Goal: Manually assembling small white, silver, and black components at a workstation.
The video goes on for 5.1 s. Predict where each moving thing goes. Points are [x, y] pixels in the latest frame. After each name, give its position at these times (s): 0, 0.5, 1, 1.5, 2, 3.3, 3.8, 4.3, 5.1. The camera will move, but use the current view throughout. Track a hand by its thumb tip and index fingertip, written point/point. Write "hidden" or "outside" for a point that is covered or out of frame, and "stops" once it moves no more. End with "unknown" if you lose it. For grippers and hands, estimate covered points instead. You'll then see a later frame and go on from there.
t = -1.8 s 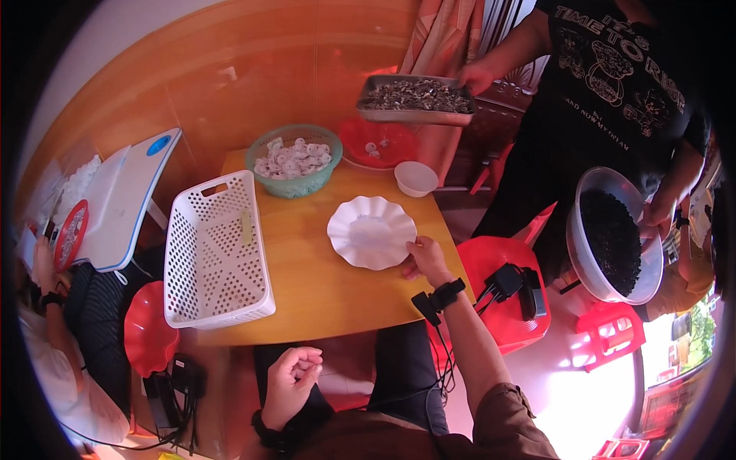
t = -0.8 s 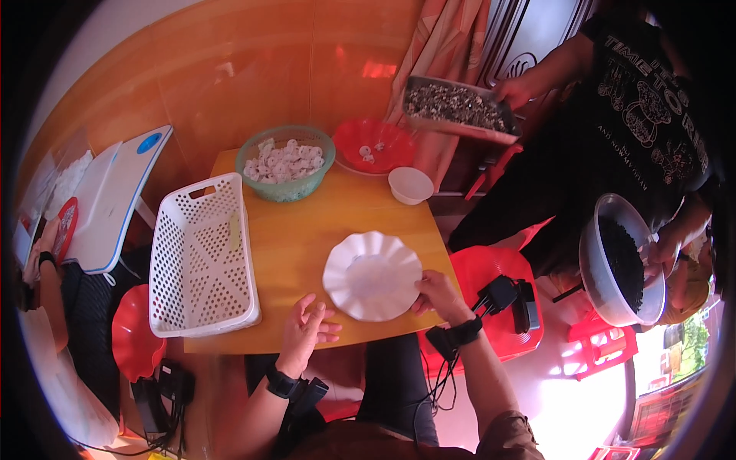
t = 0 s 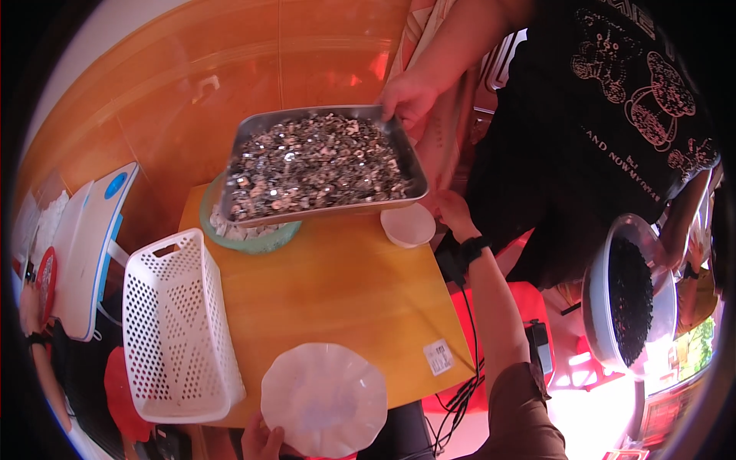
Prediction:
white scalloped plate with powder: [323, 399] [321, 384] [320, 393] [322, 416] [316, 434] [322, 425] [314, 417] [318, 413] [360, 354]
green colander of white parts: [248, 219] [248, 219] [258, 208] [277, 249] [379, 342] [219, 197] [220, 182] [210, 194] [210, 194]
left hand: [281, 429]/[275, 410] [278, 417]/[270, 396] [279, 420]/[275, 401] [281, 442]/[275, 422] [272, 455]/[269, 438] [280, 445]/[274, 427] [271, 438]/[272, 424] [278, 440]/[273, 422] [324, 386]/[318, 372]
right hand: [432, 193]/[435, 194] [400, 179]/[406, 185] [289, 225]/[295, 224] [331, 265]/[323, 258] [430, 369]/[413, 362] [291, 208]/[284, 209] [248, 191]/[254, 187] [246, 188]/[249, 191] [414, 349]/[411, 331]

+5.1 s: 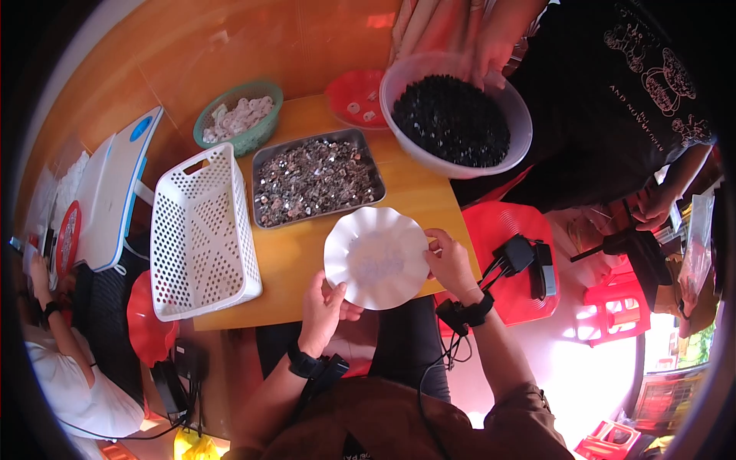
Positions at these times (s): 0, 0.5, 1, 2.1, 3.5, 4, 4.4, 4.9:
white scalloped plate with powder: [377, 258] [365, 263] [309, 276] [312, 275] [304, 275] stops
clear bowl of black parts: [455, 115] [455, 115] [412, 102] [445, 230] [419, 226] stops
small white bowl: [423, 138] [423, 138] [423, 138] [423, 138] [439, 128] [249, 230] [219, 280] [217, 299]
white perforated basket: [205, 232] [205, 232] [205, 232] [205, 232] [205, 232] [202, 242] [205, 245] [194, 259]
pale yellow stick: [236, 205] [236, 205] [236, 205] [236, 205] [236, 205] [240, 205] [245, 201] [236, 222]
left hand: [343, 283]/[337, 272] [332, 299]/[322, 286] [286, 314]/[278, 304] [281, 316]/[272, 303] [177, 337]/[185, 330] [187, 310]/[179, 293] [190, 320]/[183, 301] [183, 332]/[177, 313]
right hand: [427, 253]/[425, 236] [481, 210]/[475, 202] [445, 131]/[445, 133] [484, 256]/[475, 263] [465, 129]/[462, 137] [301, 189]/[310, 200] [233, 248]/[239, 248] [230, 278]/[234, 274]

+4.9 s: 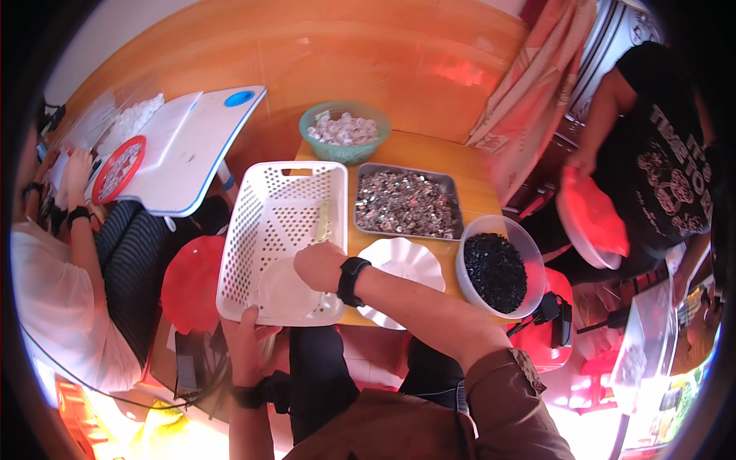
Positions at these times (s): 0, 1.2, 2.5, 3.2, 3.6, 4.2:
small white bowl: [289, 287] [268, 287] [262, 298] [264, 295] [268, 288] [321, 109]
white perforated basket: [284, 242] [279, 249] [285, 257] [285, 256] [283, 251] [294, 155]
pale yellow stick: [323, 222] [308, 237] [261, 267] [267, 265] [299, 201] [359, 104]
left hand: [252, 308]/[244, 288] [256, 314]/[243, 290] [245, 327]/[237, 307] [242, 317]/[239, 297] [241, 312]/[240, 293] [257, 191]/[258, 187]
right hand: [310, 271]/[313, 269] [310, 236]/[310, 235] [283, 276]/[278, 267] [293, 280]/[292, 275] [283, 262]/[281, 258] [351, 114]/[352, 115]

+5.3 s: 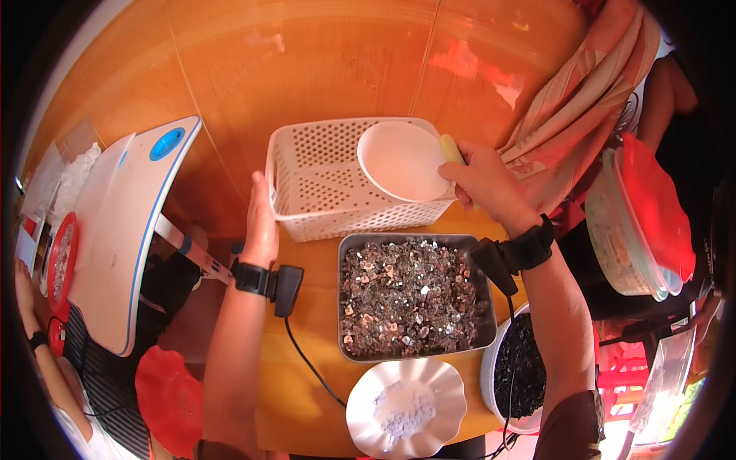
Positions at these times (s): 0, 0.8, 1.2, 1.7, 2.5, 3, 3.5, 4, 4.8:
small white bowl: [404, 161] [283, 272] [277, 276] [267, 275] [271, 280] stops
white perforated basket: [357, 178] [381, 175] stops
pale yellow stick: [452, 151] [311, 245] [273, 277] stops
left hand: [251, 173]/[273, 169] [255, 290]/[244, 278] [258, 293]/[252, 273] [236, 286]/[223, 272] outside [360, 454]/[345, 431] [362, 440]/[347, 420] [335, 452]/[327, 435] [313, 457]/[309, 448]
right hand: [445, 170]/[442, 168] [316, 267]/[320, 264] [283, 280]/[279, 270] [301, 313]/[282, 296] outside [540, 431]/[557, 417] [553, 394]/[568, 375] [582, 407]/[592, 392] unknown

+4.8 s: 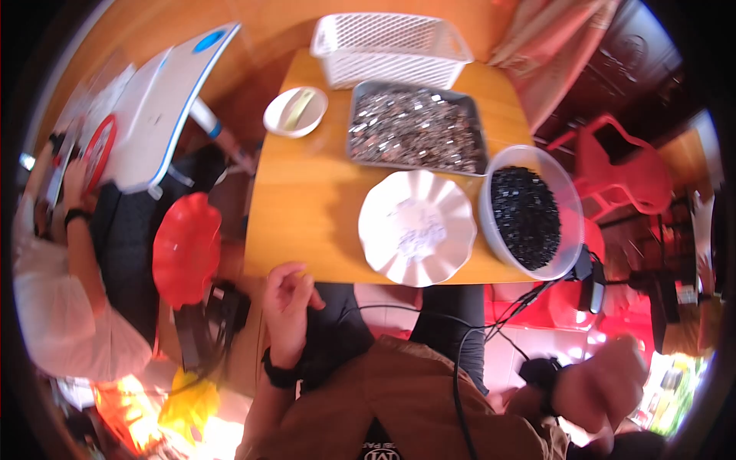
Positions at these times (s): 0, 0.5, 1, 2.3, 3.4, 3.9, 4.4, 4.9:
left hand: [308, 278]/[305, 268] [345, 278]/[340, 268] [339, 286]/[336, 276] [370, 306]/[365, 293] [344, 309]/[342, 298] [361, 312]/[360, 305] [367, 312]/[366, 305] [477, 378]/[479, 328]

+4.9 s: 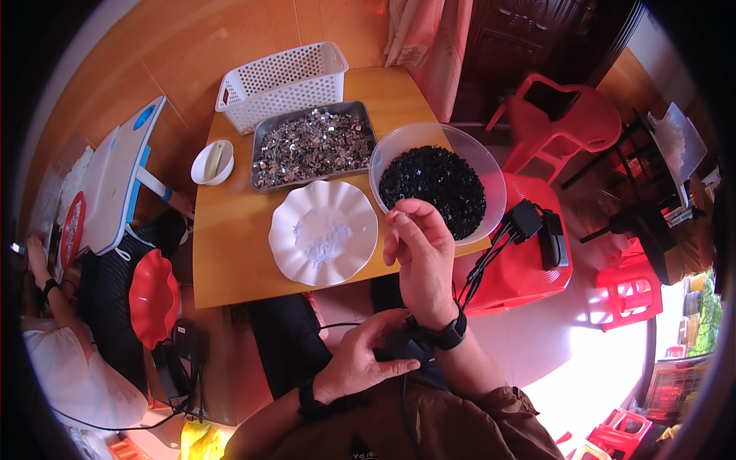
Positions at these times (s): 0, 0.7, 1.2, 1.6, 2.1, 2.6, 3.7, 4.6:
left hand: [418, 364]/[407, 311] [438, 367]/[437, 338] [229, 247]/[231, 236] [223, 250]/[221, 243] [195, 271]/[187, 263] [231, 300]/[221, 295] [281, 322]/[278, 319] [292, 317]/[284, 314]
right hand: [403, 214]/[399, 208] [421, 214]/[417, 207] [337, 315]/[332, 296] [299, 395]/[264, 341] [293, 388]/[271, 370] [300, 393]/[293, 388] [408, 324]/[405, 311] [425, 309]/[423, 296]

